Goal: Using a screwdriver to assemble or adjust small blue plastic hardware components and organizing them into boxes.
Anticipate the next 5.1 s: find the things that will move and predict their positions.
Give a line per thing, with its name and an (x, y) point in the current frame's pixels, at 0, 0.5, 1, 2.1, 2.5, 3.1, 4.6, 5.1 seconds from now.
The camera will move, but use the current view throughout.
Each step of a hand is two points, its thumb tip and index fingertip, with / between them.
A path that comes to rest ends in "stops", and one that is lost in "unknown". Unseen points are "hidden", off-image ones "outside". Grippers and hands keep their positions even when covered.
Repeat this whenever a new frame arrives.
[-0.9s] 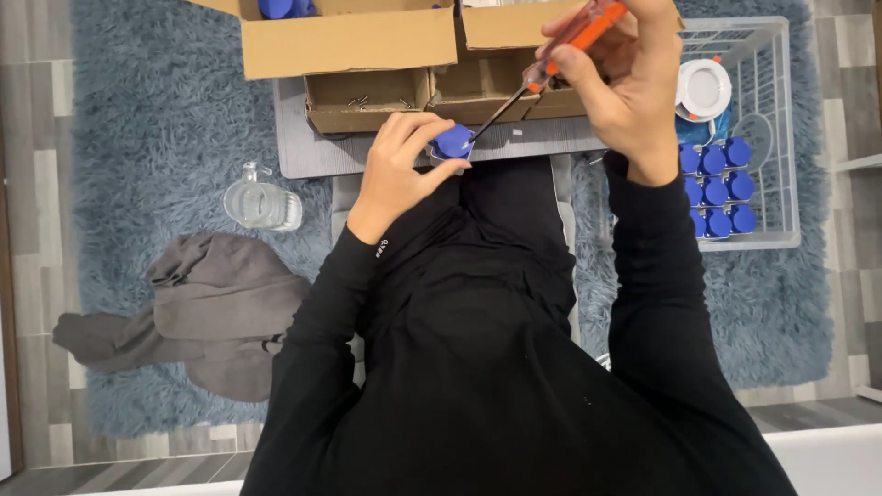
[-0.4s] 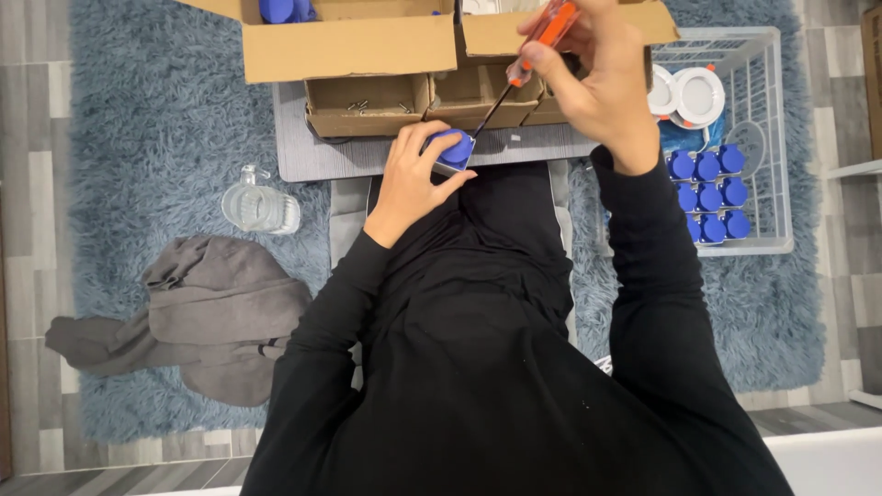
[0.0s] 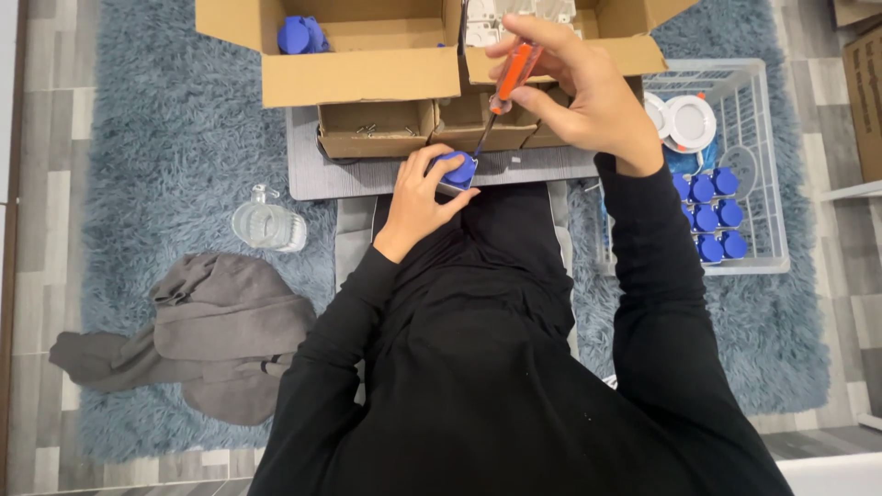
orange-handled screwdriver: (506, 92) (505, 89) (502, 92) (505, 90) (504, 97) (502, 98) (497, 112) (494, 106)
right hand: (515, 100)/(510, 24) (482, 89)/(492, 18) (484, 104)/(489, 28) (510, 101)/(488, 23) (488, 103)/(487, 34) (504, 113)/(489, 38) (503, 120)/(488, 51) (484, 115)/(483, 44)

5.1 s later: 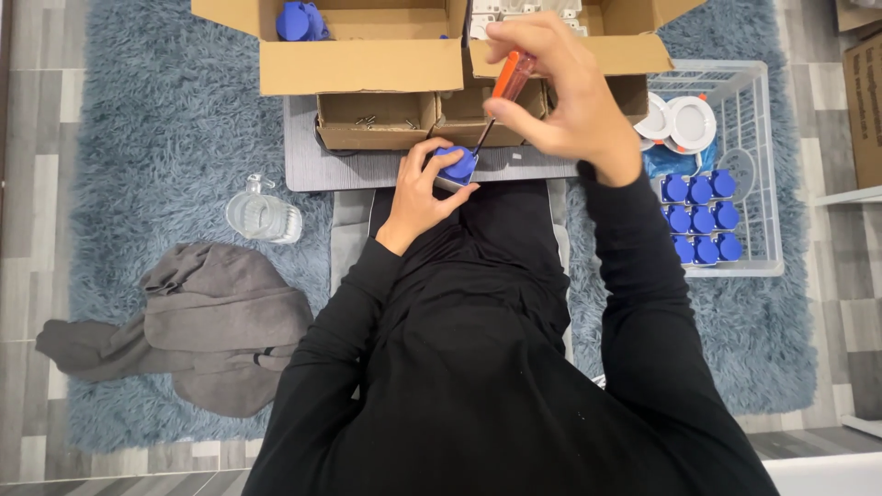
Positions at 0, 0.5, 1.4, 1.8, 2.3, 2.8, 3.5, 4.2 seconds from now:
orange-handled screwdriver: (502, 96) (502, 93) (455, 105) (452, 106) (517, 96) (529, 133) (536, 140) (499, 178)
small metal screw: hidden hidden hidden hidden (395, 112) (402, 149) (405, 159) (407, 218)
left hand: (473, 186)/(459, 154) (475, 185)/(459, 154) (477, 186)/(462, 154) (469, 185)/(469, 155) (436, 170)/(427, 143) (403, 156)/(400, 137) (400, 162)/(395, 159) (458, 208)/(445, 169)
right hand: (490, 105)/(493, 31) (486, 87)/(502, 25) (459, 101)/(475, 69) (457, 105)/(475, 72) (552, 90)/(590, 65) (573, 123)/(608, 101) (580, 132)/(615, 110) (512, 175)/(554, 122)

